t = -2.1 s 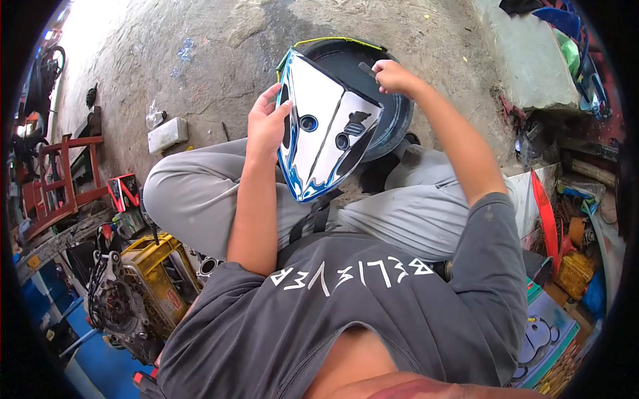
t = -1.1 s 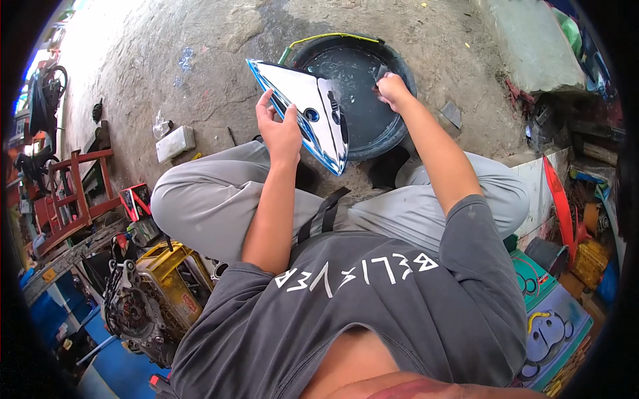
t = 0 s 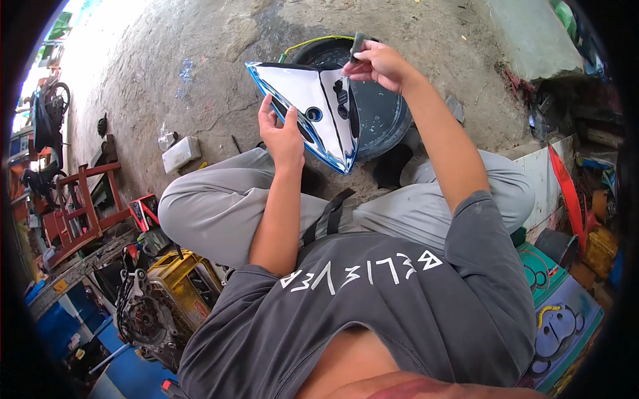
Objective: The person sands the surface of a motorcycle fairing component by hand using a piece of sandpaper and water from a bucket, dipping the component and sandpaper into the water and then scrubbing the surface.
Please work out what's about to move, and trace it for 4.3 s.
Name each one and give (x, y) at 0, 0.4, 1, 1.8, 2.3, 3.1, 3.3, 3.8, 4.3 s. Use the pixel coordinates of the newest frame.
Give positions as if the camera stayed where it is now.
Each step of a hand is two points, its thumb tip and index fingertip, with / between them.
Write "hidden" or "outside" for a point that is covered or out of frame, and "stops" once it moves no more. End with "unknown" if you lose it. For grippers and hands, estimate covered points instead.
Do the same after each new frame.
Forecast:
folded gray sandpaper: (356, 46) (377, 70) (372, 70) (371, 56) (338, 67) (381, 83) (366, 63) (352, 56) (373, 82)
left hand: (293, 107)/(271, 95) (298, 108)/(275, 94) (292, 108)/(272, 96) (297, 110)/(278, 89) (327, 120)/(311, 95) (330, 113)/(312, 87) (329, 114)/(311, 87) (335, 109)/(317, 80) (312, 96)/(306, 81)
right hand: (355, 53)/(350, 55) (371, 75)/(365, 74) (370, 79)/(366, 77) (367, 64)/(362, 62) (340, 73)/(334, 75) (378, 83)/(373, 83) (363, 69)/(356, 69) (347, 67)/(342, 66) (369, 82)/(362, 83)

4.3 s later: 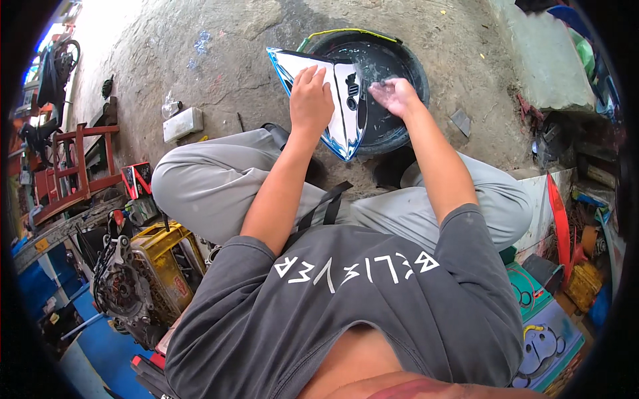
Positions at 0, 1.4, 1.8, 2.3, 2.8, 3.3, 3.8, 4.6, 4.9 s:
folded gray sandpaper: (387, 82) (373, 67) (367, 83) (387, 82) (395, 80) (364, 72) (359, 85) (379, 61) (388, 83)
left hand: (327, 85)/(324, 69) (336, 93)/(321, 70) (336, 94)/(321, 70) (338, 94)/(322, 70) (331, 89)/(325, 69) (337, 97)/(331, 75) stops
right hand: (384, 81)/(376, 81) (370, 73)/(365, 74) (367, 77)/(359, 82) (381, 88)/(378, 89) (393, 89)/(390, 91) (366, 84)/(360, 84) (366, 98)/(358, 102) (376, 70)/(370, 72) (385, 90)/(382, 91)

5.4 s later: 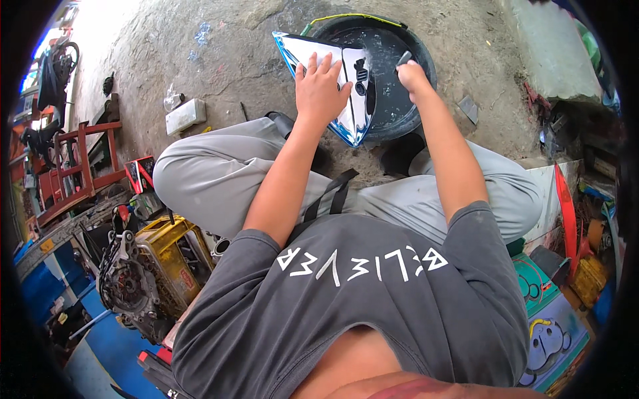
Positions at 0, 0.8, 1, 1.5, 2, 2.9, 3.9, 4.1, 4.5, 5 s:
folded gray sandpaper: (403, 59) (379, 46) (387, 40) (371, 44) (370, 49) (379, 38) (394, 54) (400, 70) (359, 28) (405, 62)
left hand: (347, 84)/(338, 61) (346, 84)/(335, 61) (347, 85)/(336, 61) (347, 82)/(332, 59) (311, 67)/(310, 49) (278, 60)/(285, 49) (264, 62)/(287, 48) (265, 62)/(291, 47) (266, 61)/(290, 48) (324, 62)/(315, 48)
right hand: (398, 65)/(397, 65) (379, 52)/(368, 54) (382, 44)/(376, 44) (372, 52)/(363, 58) (371, 55)/(360, 58) (374, 44)/(366, 44) (387, 62)/(384, 63) (395, 74)/(395, 76) (354, 36)/(342, 36) (397, 65)/(393, 67)

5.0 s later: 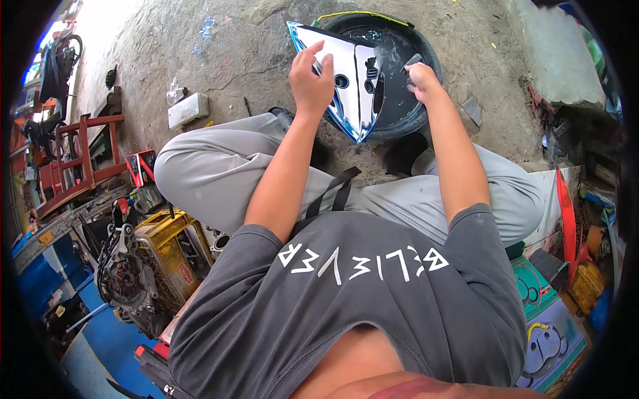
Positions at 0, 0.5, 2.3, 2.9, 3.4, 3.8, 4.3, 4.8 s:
white and blue motorcycle fairing: (345, 78) (347, 77) (346, 78) (343, 80) (338, 81) (343, 78) (358, 82) (377, 82)
folded gray sandpaper: (412, 61) (411, 54) (406, 42) (398, 46) (389, 52) (399, 45) (420, 53) (428, 61)
left hand: (332, 58)/(323, 44) (358, 87)/(343, 56) (342, 74)/(340, 54) (330, 82)/(333, 51) (323, 85)/(319, 53) (327, 76)/(323, 44) (339, 77)/(337, 47) (359, 86)/(364, 61)
right hand: (405, 64)/(400, 66) (404, 59)/(402, 59) (399, 44)/(394, 44) (393, 48)/(390, 50) (383, 56)/(382, 56) (388, 51)/(386, 53) (409, 57)/(405, 58) (421, 67)/(422, 71)

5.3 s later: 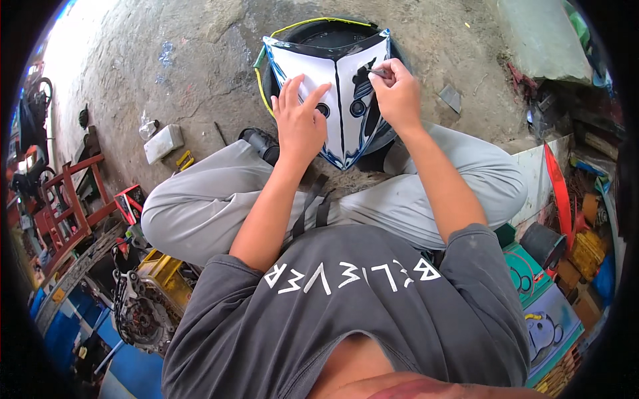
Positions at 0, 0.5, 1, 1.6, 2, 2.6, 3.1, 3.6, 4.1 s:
folded gray sandpaper: (380, 73) (357, 92) (363, 91) (362, 84) (361, 80) (365, 76) (360, 84) (371, 71) (361, 81)
left hand: (317, 114)/(328, 86) (343, 135)/(327, 70) (342, 144)/(332, 71) unknown
right hand: (370, 75)/(374, 72) (362, 103)/(355, 86) (371, 97)/(363, 83) (367, 94)/(362, 87) (369, 89)/(367, 85) (373, 85)/(369, 76) (364, 92)/(362, 87) (374, 81)/(369, 74) (366, 87)/(359, 80)

